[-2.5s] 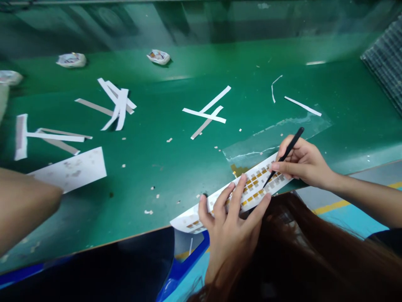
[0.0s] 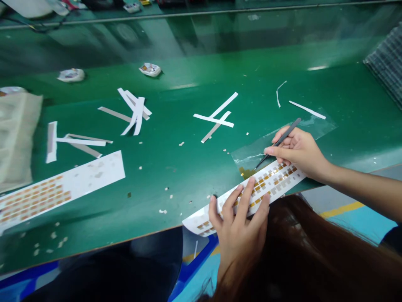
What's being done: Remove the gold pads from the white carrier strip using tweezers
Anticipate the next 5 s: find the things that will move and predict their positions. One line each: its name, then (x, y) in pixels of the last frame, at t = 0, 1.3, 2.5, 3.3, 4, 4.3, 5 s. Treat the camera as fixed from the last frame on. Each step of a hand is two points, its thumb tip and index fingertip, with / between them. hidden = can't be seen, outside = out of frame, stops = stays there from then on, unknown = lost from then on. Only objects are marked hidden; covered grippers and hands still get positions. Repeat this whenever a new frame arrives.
black tweezers: (278, 143) (295, 160) (293, 160) stops
white carrier strip with gold pads: (245, 195) (237, 198) stops
right hand: (263, 153)/(275, 142) (280, 172)/(292, 161) (279, 173)/(291, 164) (281, 172)/(293, 163) (280, 171)/(291, 161) stops

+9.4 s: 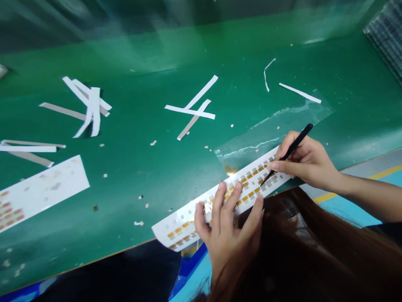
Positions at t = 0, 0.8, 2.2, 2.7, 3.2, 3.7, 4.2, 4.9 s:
black tweezers: (286, 155) (279, 135) (263, 139) (293, 138) (279, 152) (276, 153) (276, 151) (281, 142)
white carrier strip with gold pads: (222, 199) (230, 205) (231, 202) (223, 202) (218, 202) (217, 203) (217, 203) (220, 202)
left hand: (254, 209)/(260, 200) (255, 212)/(259, 198) (255, 207)/(259, 200) (254, 209)/(253, 195) (253, 208)/(260, 194) (254, 208)/(260, 198) (253, 207)/(260, 197) (252, 202)/(253, 192)
right hand: (269, 169)/(284, 157) (264, 147)/(277, 133) (244, 149)/(259, 139) (273, 151)/(287, 139) (265, 165)/(276, 152) (262, 166)/(273, 153) (262, 164)/(273, 153) (271, 146)/(282, 138)

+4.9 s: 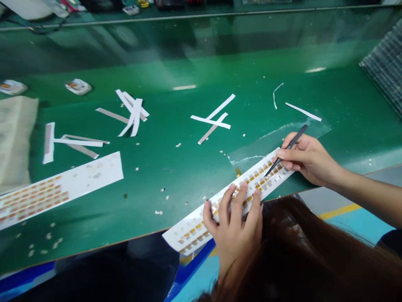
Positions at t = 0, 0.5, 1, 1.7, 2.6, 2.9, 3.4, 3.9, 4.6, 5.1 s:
black tweezers: (285, 151) (260, 142) (259, 143) (288, 150) (285, 156) stops
left hand: (257, 204)/(258, 194) (257, 199)/(256, 182) (259, 201)/(255, 183) (259, 204)/(264, 195) (259, 206)/(264, 196) (259, 205)/(264, 195) (258, 205)/(264, 195) (258, 205)/(263, 195) stops
right hand: (277, 153)/(286, 148) (245, 150)/(255, 143) (244, 151)/(253, 147) (276, 159)/(285, 150) (273, 166)/(285, 152) (273, 168)/(286, 152) stops

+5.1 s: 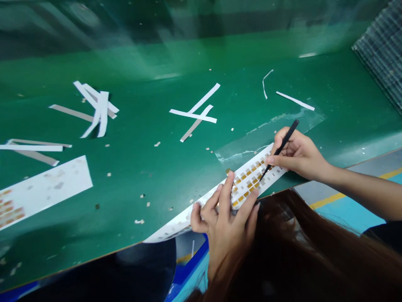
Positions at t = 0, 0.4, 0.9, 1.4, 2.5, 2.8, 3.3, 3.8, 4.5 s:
black tweezers: (279, 150) (283, 143) (250, 140) (250, 140) (249, 140) (250, 139) (278, 134) (286, 146) (286, 145)
left hand: (252, 202)/(254, 192) (250, 200)/(255, 190) (250, 203)/(258, 191) (250, 202)/(257, 191) (250, 201)/(256, 192) (250, 202)/(255, 192) (250, 202)/(255, 192) (252, 198)/(262, 188) (254, 201)/(260, 190)
right hand: (265, 167)/(279, 147) (272, 151)/(286, 137) (234, 150)/(248, 137) (234, 150)/(249, 136) (233, 150)/(247, 136) (233, 149)/(248, 137) (261, 141)/(276, 131) (273, 163)/(284, 146) (273, 162)/(284, 148)

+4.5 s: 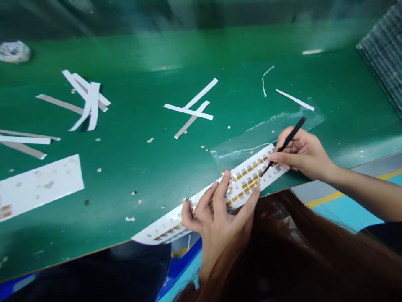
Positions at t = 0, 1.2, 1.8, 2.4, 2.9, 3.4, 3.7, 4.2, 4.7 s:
black tweezers: (283, 147) (283, 147) (283, 138) (248, 141) (248, 141) (247, 141) (288, 127) (287, 138) (288, 140)
white carrier strip with gold pads: (212, 198) (213, 197) (213, 203) (212, 208) (212, 208) (212, 208) (189, 210) (189, 209) (187, 206)
left hand: (248, 201)/(255, 191) (247, 200)/(255, 190) (248, 202)/(255, 189) (246, 207)/(253, 196) (247, 206)/(254, 196) (247, 206)/(254, 195) (248, 208)/(240, 196) (260, 201)/(254, 189) (259, 195)/(261, 181)
right hand: (269, 163)/(281, 149) (267, 162)/(281, 149) (271, 140)/(280, 132) (232, 153)/(245, 139) (231, 152)/(245, 140) (231, 148)/(244, 138) (271, 134)/(283, 127) (273, 146)/(284, 137) (272, 149)/(290, 138)

